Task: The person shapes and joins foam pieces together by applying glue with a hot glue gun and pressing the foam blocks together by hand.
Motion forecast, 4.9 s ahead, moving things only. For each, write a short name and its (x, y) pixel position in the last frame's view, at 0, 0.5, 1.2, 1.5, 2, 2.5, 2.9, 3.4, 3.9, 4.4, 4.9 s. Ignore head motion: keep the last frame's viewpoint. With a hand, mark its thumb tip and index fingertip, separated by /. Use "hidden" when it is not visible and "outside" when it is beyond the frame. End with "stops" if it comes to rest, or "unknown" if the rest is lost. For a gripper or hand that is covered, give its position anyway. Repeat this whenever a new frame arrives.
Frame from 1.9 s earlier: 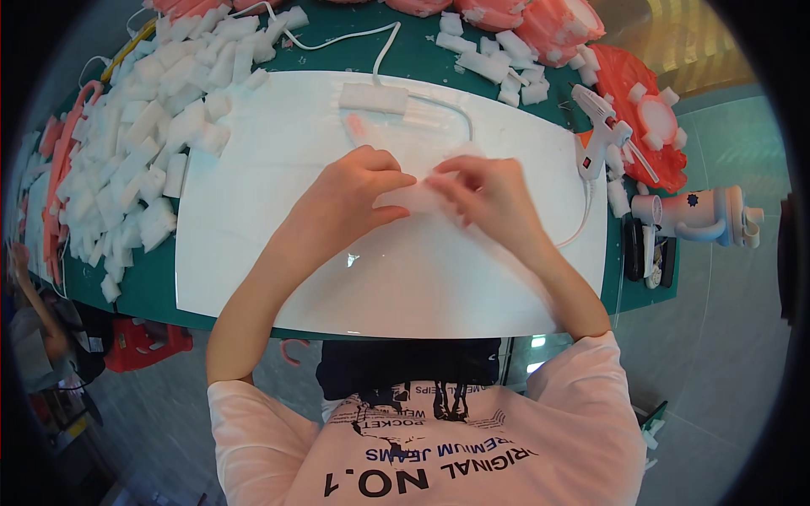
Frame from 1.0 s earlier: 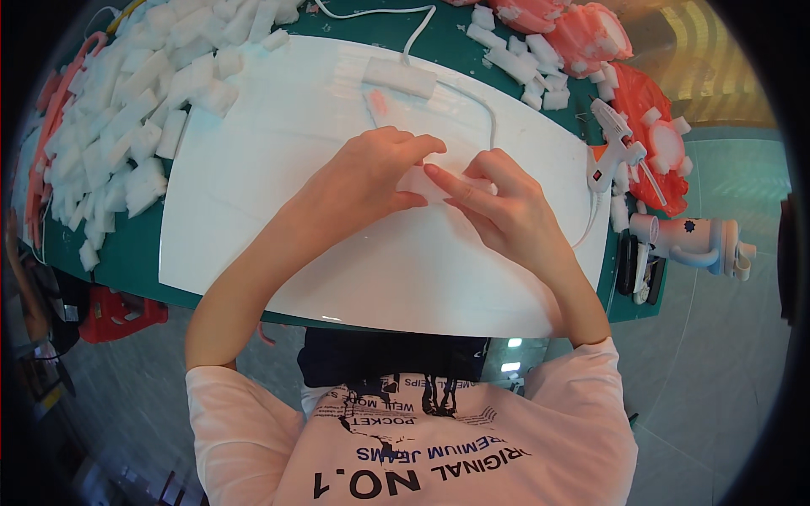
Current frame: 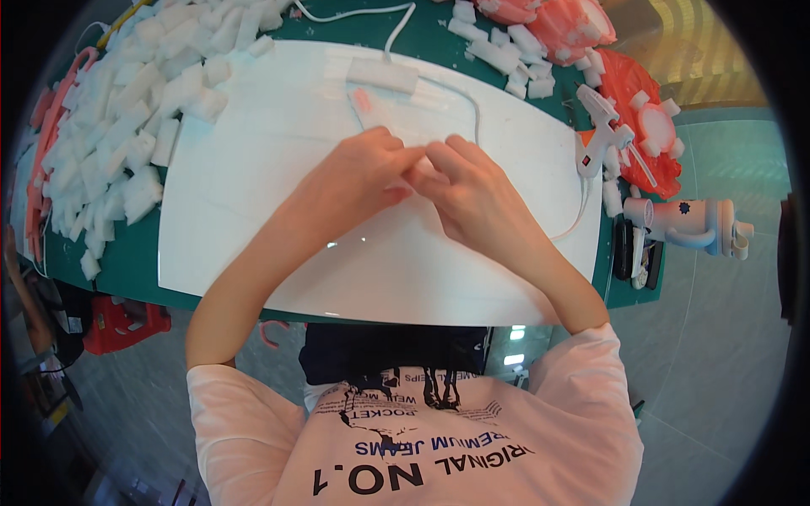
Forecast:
small white foam block: (408, 181) (418, 177) (410, 176) (410, 177) (406, 177) (416, 183) (418, 195) (417, 193) (409, 195) stops
rough white foam strip: (427, 168) (439, 173) (428, 170) (430, 167) (427, 160) (459, 136) stops
left hand: (396, 192)/(426, 157) (404, 189)/(424, 152) (397, 184)/(419, 142) (395, 187)/(421, 145) (396, 185)/(418, 143) (400, 197)/(416, 161) (401, 204)/(419, 173) (401, 217)/(402, 184) (401, 211)/(400, 189) (394, 205)/(399, 185) (395, 202)/(394, 183)
right hand: (439, 187)/(406, 176) (444, 189)/(429, 176) (443, 190)/(426, 171) (437, 200)/(422, 175) (437, 186)/(408, 164) (474, 138)/(466, 108) (444, 196)/(442, 180) (427, 212)/(428, 191) (439, 213)/(425, 203) (427, 205)/(419, 189) (437, 206)/(429, 181)

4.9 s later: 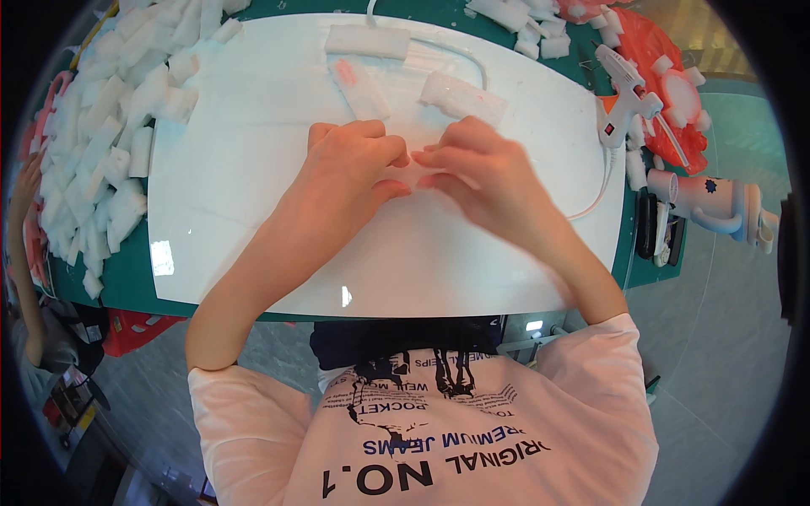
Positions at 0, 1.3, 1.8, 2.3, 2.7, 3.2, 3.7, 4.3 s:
small white foam block: (408, 176) (399, 173) (402, 180) (402, 172) (402, 166) (392, 162) (417, 157) (417, 157)
rough white foam strip: (463, 99) (420, 162) (416, 173) (420, 172) (411, 160) (406, 155) (433, 128) (434, 145)
left hand: (395, 184)/(392, 163) (389, 190)/(401, 159) (393, 191)/(392, 174) (391, 182)/(387, 175) (385, 170)/(391, 153) (376, 176)/(388, 148) (382, 193)/(383, 80) (392, 157)/(377, 50)
right hand: (443, 185)/(432, 158) (428, 184)/(414, 185) (421, 187)/(417, 189) (418, 184)/(420, 187) (428, 174)/(418, 179) (429, 175)/(415, 172) (450, 163)/(437, 136) (457, 165)/(437, 143)

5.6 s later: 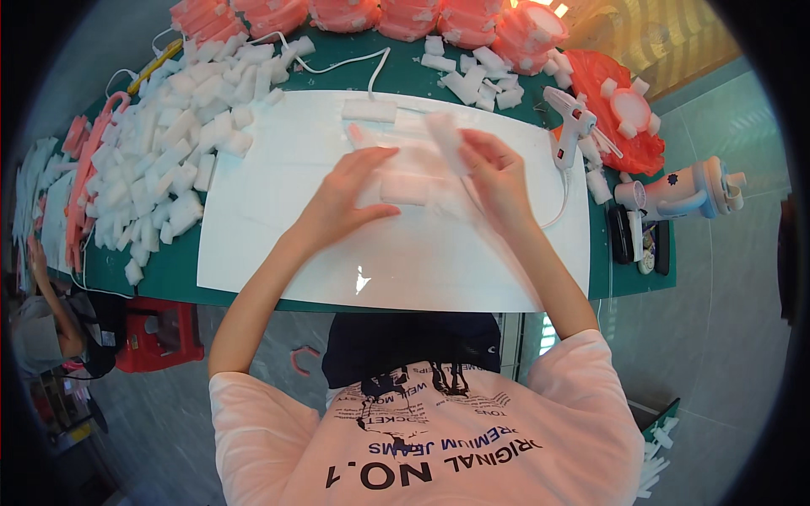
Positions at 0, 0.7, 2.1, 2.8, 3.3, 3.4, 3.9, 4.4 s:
long white foam block: (368, 110) (368, 110) (368, 110) (368, 110) (364, 107) (370, 106) (383, 113) (395, 137)
white foam strip with pink mark: (361, 138) (361, 138) (365, 154) (394, 167) (392, 171) (392, 171) (392, 171) (413, 176)
small white foam block: (404, 190) (245, 166) hidden hidden hidden hidden hidden hidden
rough white foam strip: (447, 142) (500, 149) (454, 220) (444, 220) (436, 234) (440, 230) (493, 150) (491, 143)
left hand: (388, 206)/(394, 155) (239, 173)/(236, 148) (344, 170)/(356, 149) (383, 177)/(396, 156) (348, 116)/(354, 102) (350, 109)/(363, 104) (371, 136)/(373, 102) (375, 159)/(383, 121)
right hand: (463, 149)/(457, 134) (518, 155)/(505, 144) (445, 240)/(432, 215) (446, 240)/(438, 211) (442, 258)/(426, 230) (443, 254)/(430, 222) (485, 173)/(494, 143) (435, 198)/(422, 177)

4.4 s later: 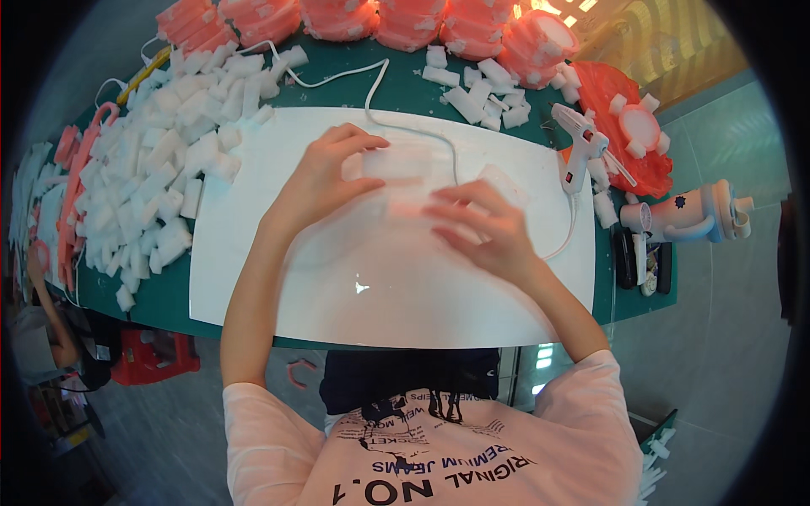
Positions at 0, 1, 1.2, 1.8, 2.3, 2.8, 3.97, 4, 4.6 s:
white hot glue gun: (581, 142) (581, 142) (581, 142) (581, 142) (581, 142) (581, 142) (621, 146) (623, 148) (605, 173)
long white foam block: (397, 162) (417, 206) (422, 206) (425, 202) (425, 200) (428, 204) (415, 179) (415, 179) (426, 208)
white foam strip with pink mark: (416, 209) (430, 202) (427, 204) (421, 202) (417, 199) (404, 200) (373, 149) (375, 151) (397, 156)
left hand: (375, 187)/(384, 144) (398, 220)/(411, 193) (399, 216)/(410, 194) (397, 226)/(410, 191) (401, 230)/(418, 171) (403, 224)/(415, 197) (376, 165)/(374, 142) (381, 167)/(377, 145) (401, 216)/(404, 202)
right hand: (439, 231)/(427, 210) (440, 223)/(435, 205) (444, 219)/(439, 199) (459, 198)/(451, 186) (456, 196)/(447, 187) (468, 203)/(469, 197) (588, 165)/(587, 166) (592, 167)/(590, 168) (577, 209)/(573, 187)

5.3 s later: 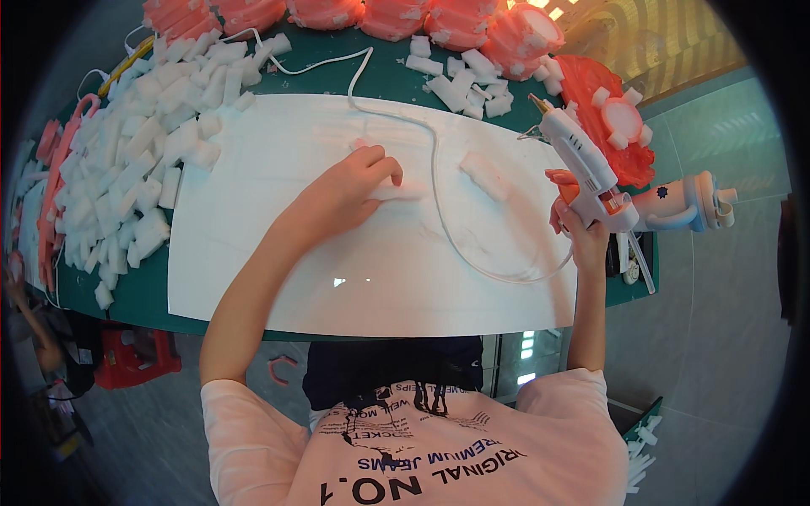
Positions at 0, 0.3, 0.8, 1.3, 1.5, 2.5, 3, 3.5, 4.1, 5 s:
white hot glue gun: (587, 170) (565, 177) (485, 198) (464, 184) (458, 178) (491, 177) (498, 177) (504, 180) (500, 181) (473, 167)
left hand: (381, 211)/(391, 186) (382, 224)/(386, 196) (381, 219)/(385, 175) (375, 212)/(376, 180) (371, 209)/(370, 181) stops
right hand: (556, 203)/(556, 179) (548, 214)/(542, 195) (488, 242)/(482, 236) (472, 226)/(467, 221) (467, 221)/(465, 216) (495, 221)/(498, 211) (504, 221)/(504, 215) (509, 226)/(507, 217) (504, 223)/(501, 218) (485, 213)/(482, 206)

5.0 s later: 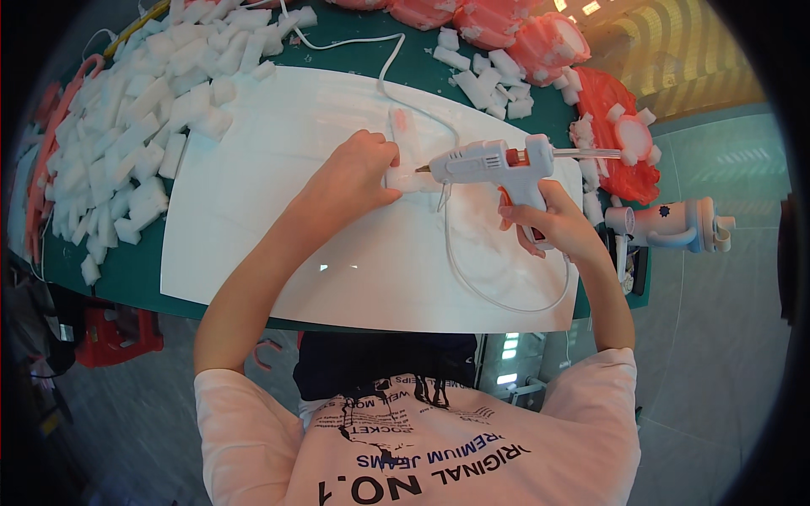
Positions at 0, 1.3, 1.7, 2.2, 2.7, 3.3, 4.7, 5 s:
white hot glue gun: (499, 166) (584, 145) (584, 149) stops
white foam strip with pink mark: (404, 130) (393, 114) (422, 82) (428, 164) (410, 176) (407, 184) stops
right hand: (506, 213)/(502, 206) (573, 155)/(578, 157) (578, 167)/(586, 157) (571, 207)/(579, 191) (439, 197)/(432, 178) (430, 207)/(426, 187) (477, 177)/(479, 159) (500, 194)/(507, 156)

